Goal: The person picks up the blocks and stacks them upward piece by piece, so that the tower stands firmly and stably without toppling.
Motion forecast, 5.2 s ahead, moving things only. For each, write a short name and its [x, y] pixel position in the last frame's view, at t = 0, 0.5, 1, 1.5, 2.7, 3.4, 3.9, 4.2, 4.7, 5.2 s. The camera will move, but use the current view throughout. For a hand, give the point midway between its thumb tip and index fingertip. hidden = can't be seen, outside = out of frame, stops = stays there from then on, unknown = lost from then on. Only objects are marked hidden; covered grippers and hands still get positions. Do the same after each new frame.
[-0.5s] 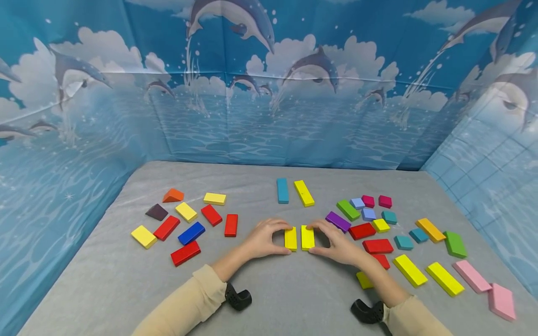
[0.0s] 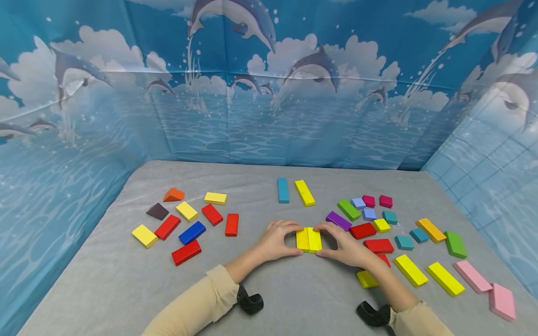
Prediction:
red block: [212, 215] [212, 215] [212, 215] [212, 215] [214, 214] [242, 226] [266, 236] [271, 236] stops
red block: [232, 225] [232, 225] [232, 225] [232, 225] [232, 222] [259, 230] [279, 235] [285, 236] stops
left hand: [311, 240] [312, 240] [300, 232] [242, 212] [223, 215] [251, 228] [275, 238] [281, 238] [284, 238] [288, 240]
right hand: [323, 241] [323, 241] [319, 235] [281, 223] [239, 224] [266, 231] [287, 236] [292, 237] [299, 235] [322, 238]

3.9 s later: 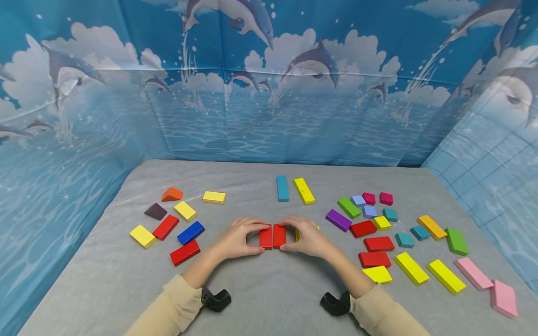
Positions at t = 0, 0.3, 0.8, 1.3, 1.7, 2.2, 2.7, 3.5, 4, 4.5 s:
red block: [266, 237] [271, 237] [275, 237] stops
pale yellow block: [214, 197] [214, 197] [214, 197] [214, 197] [214, 197] [214, 197] [214, 197] [214, 197] [215, 199] [262, 206]
left hand: [275, 238] [281, 238] [284, 238] [288, 239] [292, 238] [293, 238] [293, 237] [221, 197] [221, 199] [267, 206]
right hand: [287, 236] [292, 237] [299, 235] [322, 237] stops

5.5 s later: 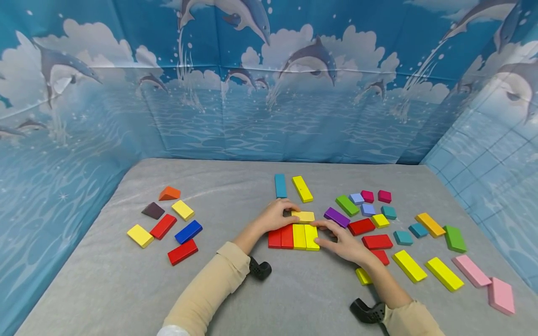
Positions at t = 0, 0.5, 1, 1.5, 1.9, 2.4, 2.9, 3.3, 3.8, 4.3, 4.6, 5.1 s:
pale yellow block: [182, 209] [182, 209] [182, 209] [182, 209] [182, 209] [182, 212] [189, 209] [220, 203] [261, 208] [277, 213] [280, 216] [280, 218]
left hand: [308, 215] [308, 216] [306, 215] [243, 203] [202, 206] [192, 211] [196, 209] [228, 204] [269, 209] [284, 213] stops

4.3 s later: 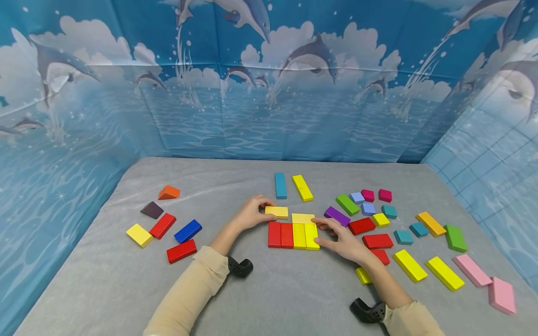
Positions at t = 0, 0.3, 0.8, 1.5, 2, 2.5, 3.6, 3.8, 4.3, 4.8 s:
dark blue block: [187, 231] [187, 231] [187, 231] [187, 231] [187, 231] [188, 230] [254, 233] [283, 245] [305, 256] [307, 256]
left hand: [284, 212] [284, 212] [286, 214] [271, 210] [215, 222] [198, 230] [262, 235] [290, 247] [313, 257] [315, 259]

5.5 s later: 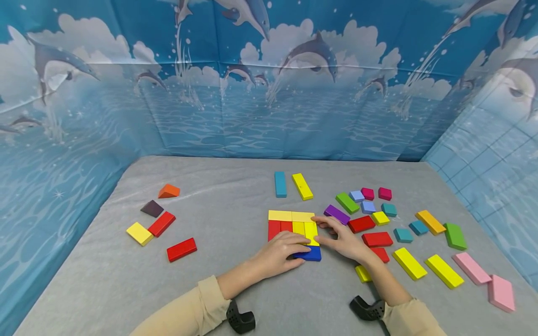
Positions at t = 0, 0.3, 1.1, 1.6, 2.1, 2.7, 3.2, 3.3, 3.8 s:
red block: [182, 249] [182, 249] [182, 249] [195, 245] [257, 245] [281, 252] stops
left hand: [317, 256] [296, 246] [198, 249] [205, 245] [266, 246] [290, 254] [291, 254] [291, 254] [264, 234]

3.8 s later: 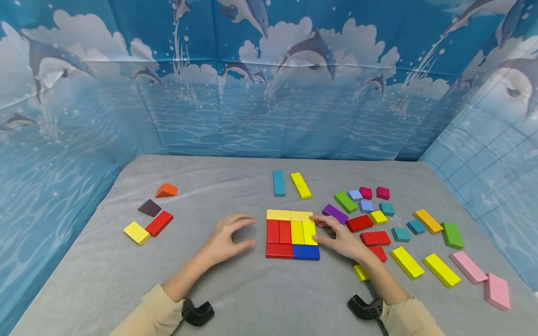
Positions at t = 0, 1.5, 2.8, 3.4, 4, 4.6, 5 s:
red block: [160, 223] [166, 225] [301, 229] stops
left hand: [263, 233] [176, 225] [313, 229] [312, 231] [287, 220] [178, 219] [149, 231]

